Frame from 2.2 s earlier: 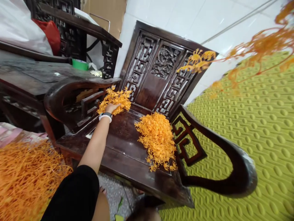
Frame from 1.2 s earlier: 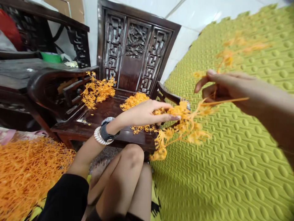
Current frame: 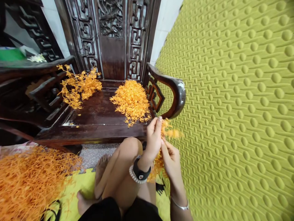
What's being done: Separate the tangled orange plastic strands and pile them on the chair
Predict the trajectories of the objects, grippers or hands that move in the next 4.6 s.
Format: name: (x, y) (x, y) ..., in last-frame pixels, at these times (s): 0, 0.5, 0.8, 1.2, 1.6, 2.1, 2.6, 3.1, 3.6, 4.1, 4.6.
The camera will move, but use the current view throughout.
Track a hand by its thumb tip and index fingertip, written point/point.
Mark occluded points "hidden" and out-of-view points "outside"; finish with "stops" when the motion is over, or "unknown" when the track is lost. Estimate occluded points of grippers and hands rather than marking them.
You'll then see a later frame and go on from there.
orange plastic branched sprig: (162, 147) (164, 167) (174, 197) (189, 165) (170, 166) (168, 183) (190, 184) (178, 179) (172, 198) (178, 183) (191, 166)
left hand: (161, 117)/(164, 126) (172, 107)/(161, 127) (133, 77)/(136, 96) (146, 107)/(146, 106) (170, 129)/(186, 144) (167, 120)/(155, 129) (137, 104)/(135, 104) (182, 124)/(179, 123) (150, 96)/(144, 111) (146, 100)/(146, 99) (184, 153)/(185, 153)
right hand: (159, 141)/(159, 151) (167, 158)/(171, 175) (190, 180)/(191, 202) (193, 157)/(182, 156) (177, 150)/(177, 165) (184, 174)/(187, 194) (207, 178)/(210, 199) (190, 171)/(196, 189) (185, 192)/(195, 215) (193, 164)/(193, 182) (200, 145)/(188, 141)

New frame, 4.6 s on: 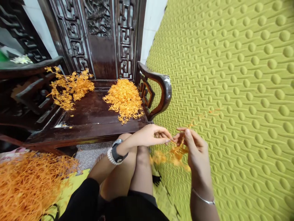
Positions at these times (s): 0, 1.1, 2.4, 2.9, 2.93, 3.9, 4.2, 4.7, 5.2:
orange plastic branched sprig: (178, 150) (168, 164) (191, 165) (176, 147) (176, 148) (162, 137) (171, 152) (172, 160) (167, 161)
left hand: (172, 140)/(174, 140) (175, 143)/(169, 149) (167, 130)/(166, 136) (175, 130)/(175, 136) (174, 129)/(174, 134) (174, 132)/(160, 118) (182, 116)/(180, 134) (191, 89)/(185, 111) (165, 78)/(162, 96)
right hand: (185, 131)/(176, 130) (180, 147)/(174, 146) (194, 161)/(190, 161) (182, 143)/(211, 138) (182, 142)/(215, 137) (169, 139)/(166, 141) (176, 142)/(183, 155) (192, 144)/(198, 162) (183, 145)/(190, 164)

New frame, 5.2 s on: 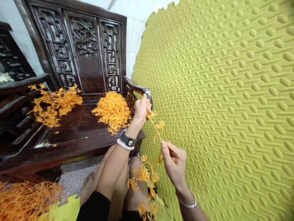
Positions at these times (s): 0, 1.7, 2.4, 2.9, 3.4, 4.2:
orange plastic branched sprig: (152, 163) (159, 164) (158, 155) (168, 171) (163, 158) (157, 144)
left hand: (144, 91)/(144, 106) (124, 113)/(122, 113) (158, 140)/(149, 152) (155, 172)/(150, 180) (124, 125)/(122, 133) (119, 104)/(123, 109)
right hand: (163, 146)/(171, 162) (180, 144)/(184, 159) (173, 134)/(177, 145) unknown

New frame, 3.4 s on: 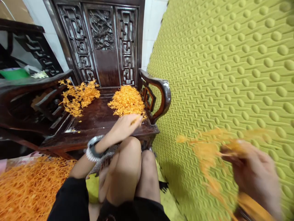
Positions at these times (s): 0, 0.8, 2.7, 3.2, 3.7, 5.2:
orange plastic branched sprig: (181, 160) (174, 144) (170, 128) (164, 137) (170, 139) (172, 136)
left hand: (139, 121)/(136, 128) (134, 100)/(137, 105) (149, 128)/(156, 112) (165, 124)/(175, 125) (161, 114)/(171, 132) (162, 112)/(178, 119)

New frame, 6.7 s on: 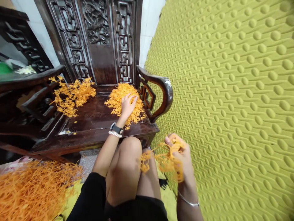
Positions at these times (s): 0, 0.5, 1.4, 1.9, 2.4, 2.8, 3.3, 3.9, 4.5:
orange plastic branched sprig: (166, 158) (165, 155) (167, 147) (209, 184) (199, 162) (193, 149) (182, 140) (188, 142) (187, 155)
left hand: (138, 97)/(138, 97) (165, 127)/(158, 133) (167, 133)/(169, 122) (169, 156)/(169, 180) (130, 120)/(131, 112) (136, 108)/(134, 109) (185, 136)/(179, 144) (183, 136)/(182, 150) (185, 143)/(182, 127)
right hand: (166, 137)/(170, 147) (162, 146)/(178, 157) (176, 134)/(180, 147) (201, 167)/(198, 172) unknown

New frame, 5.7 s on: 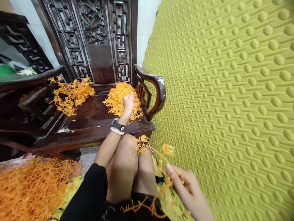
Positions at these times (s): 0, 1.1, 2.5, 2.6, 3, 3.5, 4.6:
orange plastic branched sprig: (160, 169) (154, 145) (154, 142) (153, 144) (150, 142) (160, 148) (145, 139)
left hand: (137, 91)/(136, 105) (164, 108)/(155, 123) (154, 106)/(157, 103) (153, 103)/(156, 104) (136, 98)/(149, 117) (130, 89)/(125, 96) (135, 106)/(146, 109)
right hand: (166, 163)/(178, 181) (160, 139)/(162, 152) (160, 141)/(156, 145) (158, 142)/(155, 144) (156, 145)/(154, 149) (171, 153)/(166, 162) (150, 135)/(148, 141)

